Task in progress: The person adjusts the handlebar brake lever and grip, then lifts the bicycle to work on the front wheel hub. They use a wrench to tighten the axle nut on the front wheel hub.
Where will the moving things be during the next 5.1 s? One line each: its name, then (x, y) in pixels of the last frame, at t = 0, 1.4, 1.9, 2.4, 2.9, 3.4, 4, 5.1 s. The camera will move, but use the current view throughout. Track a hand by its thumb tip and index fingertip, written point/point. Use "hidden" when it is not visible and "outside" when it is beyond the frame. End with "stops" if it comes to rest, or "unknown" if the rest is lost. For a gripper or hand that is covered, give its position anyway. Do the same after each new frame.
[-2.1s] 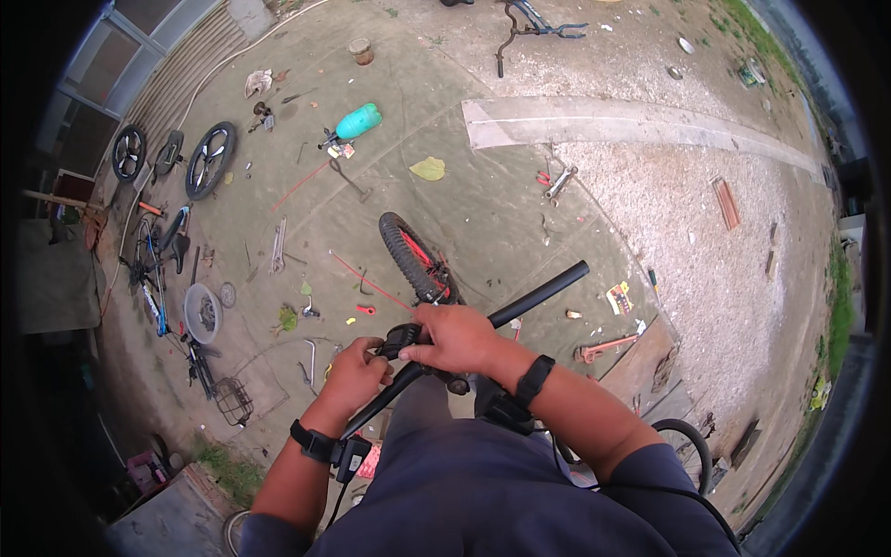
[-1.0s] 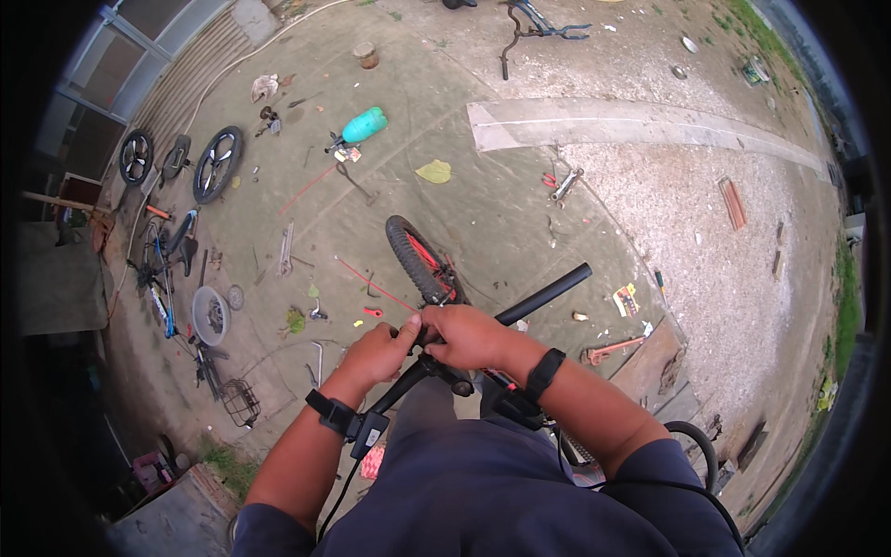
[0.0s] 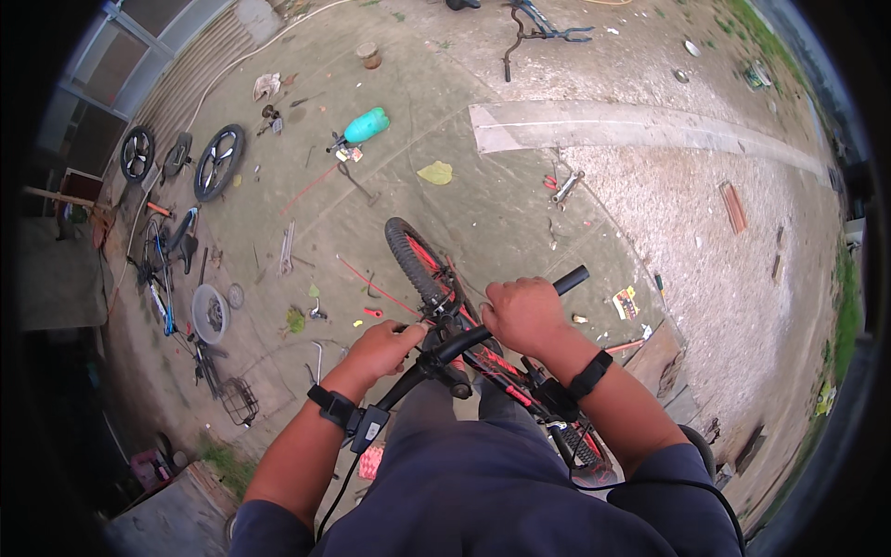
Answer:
black brake lever with shifter: (422, 330) (429, 318) (435, 314) (438, 314) (441, 311) (443, 311) (451, 310) (458, 303)
left hand: (424, 326)/(413, 341) (435, 327)/(422, 311) (436, 328)/(431, 305) (441, 331)/(435, 323) (446, 334)/(431, 305) (445, 329)/(435, 295) (451, 329)/(449, 292) (465, 311)/(441, 308)

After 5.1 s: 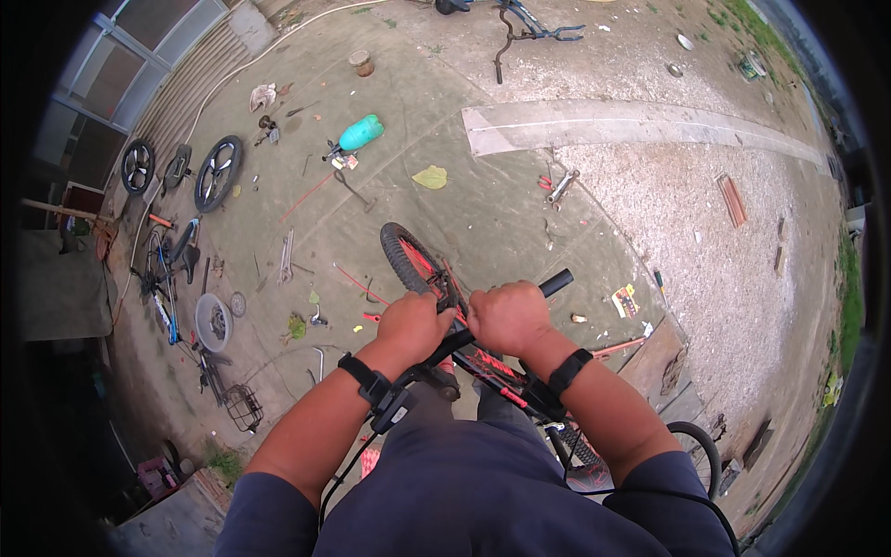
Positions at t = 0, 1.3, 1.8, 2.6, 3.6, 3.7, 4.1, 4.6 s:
black brake lever with shifter: (445, 305) (453, 309) (456, 312) (460, 309) (461, 326) (459, 329) (450, 334) (462, 328)
left hand: (452, 313)/(429, 311) (462, 321)/(450, 307) (465, 328)/(454, 307) (466, 319)/(452, 308) (484, 335)/(454, 317) (483, 339)/(452, 318) (472, 339)/(448, 327) (482, 343)/(462, 311)
right hand: (474, 312)/(488, 314) (479, 309)/(495, 312) (485, 309)/(498, 310) (485, 307)/(499, 307) (496, 314)/(505, 310) (496, 314)/(505, 310) (495, 304)/(509, 308) (500, 302)/(512, 304)

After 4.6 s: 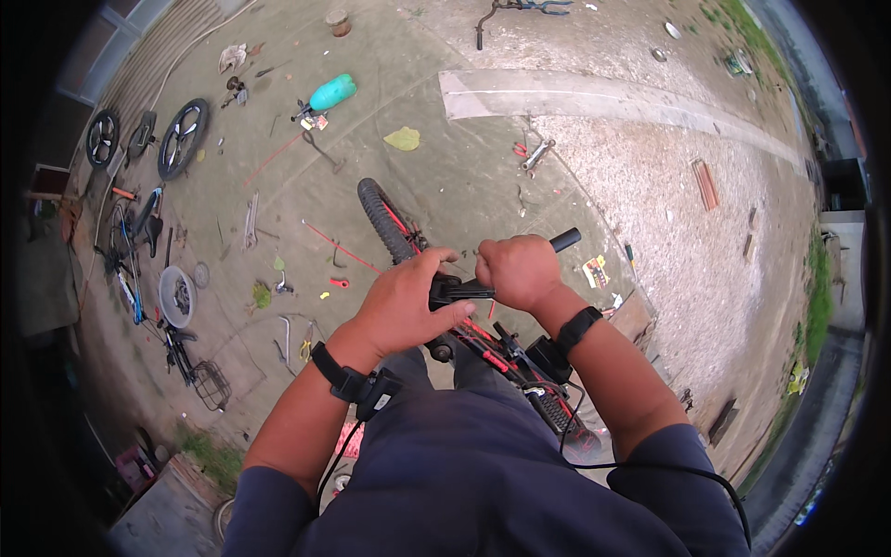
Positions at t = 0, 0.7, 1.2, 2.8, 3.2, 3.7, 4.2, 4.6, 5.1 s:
black and red bicycle: (466, 331) (460, 330) (460, 340) (471, 339) (470, 348) (463, 348) (458, 354) (447, 356) (465, 355)
black brake lever with shifter: (450, 291) (320, 327) (318, 398) (305, 379) (302, 382) (304, 390) (298, 403) (290, 414) (290, 410)
left hand: (473, 307)/(449, 272) (347, 339)/(331, 316) (336, 407)/(320, 387) (323, 381)/(315, 371) (319, 378)/(313, 373) (321, 393)/(314, 385) (313, 402)/(306, 396) (303, 410)/(297, 407) (298, 401)/(294, 395)
right hand: (485, 265)/(497, 267) (474, 270)/(497, 266) (505, 261)/(512, 254) (534, 415)/(546, 394) (538, 417)/(551, 401) (533, 428)/(544, 412) (520, 445)/(529, 431) (505, 457)/(515, 446) (516, 446)/(525, 433)

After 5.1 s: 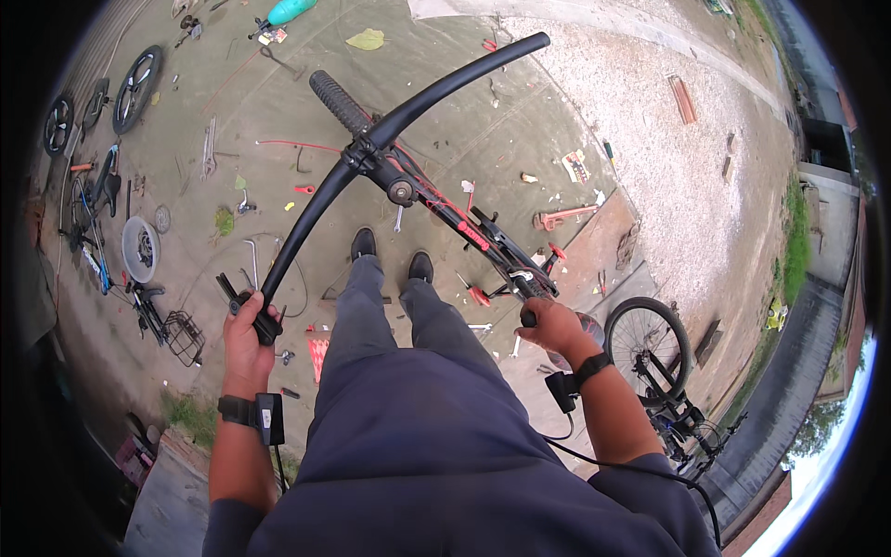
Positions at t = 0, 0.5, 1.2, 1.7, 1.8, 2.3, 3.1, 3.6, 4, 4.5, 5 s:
black and red bicycle: (451, 214) (480, 192) (489, 197) (490, 196) (490, 198) (481, 203) (501, 199) (503, 202) (506, 207) (510, 213) (522, 237)
black brake lever with shifter: (249, 311) (256, 256) (249, 247) (245, 254) (243, 258) (236, 283) (247, 249) (245, 250) (235, 242) (235, 242) (319, 375)
left hand: (257, 295)/(253, 292) (269, 234)/(265, 227) (259, 224)/(260, 220) (252, 231)/(254, 225) (251, 235)/(254, 230) (240, 258)/(245, 255) (257, 227)/(259, 222) (255, 224)/(256, 221) (239, 214)/(245, 214) (234, 215)/(244, 217) (298, 352)/(310, 354)
right hand: (519, 334)/(527, 318) (553, 289)/(562, 269) (553, 284)/(560, 267) (550, 289)/(557, 269) (549, 293)/(557, 270) (560, 328)/(572, 294) (574, 308)/(588, 276) (571, 309)/(586, 277) (564, 303)/(581, 273) (564, 302)/(580, 271) (570, 314)/(592, 271)

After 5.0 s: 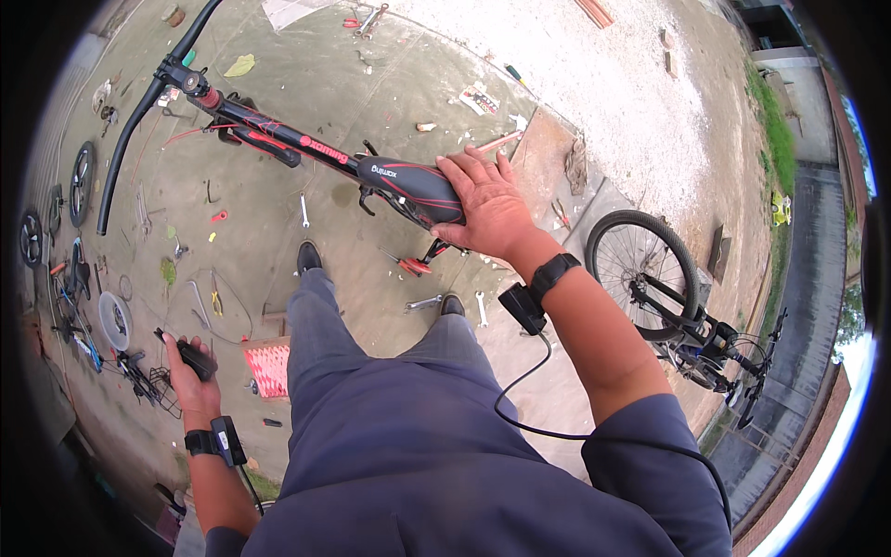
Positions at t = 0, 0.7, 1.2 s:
black and red bicycle: (317, 148) (390, 204) (397, 229)
black brake lever with shifter: (194, 359) (395, 459) (418, 435)
left hand: (166, 335)/(185, 340) (375, 444)/(385, 446) (421, 426)/(415, 425)
right hand: (438, 226)/(440, 158) (430, 216)/(441, 148) (437, 205)/(447, 139)

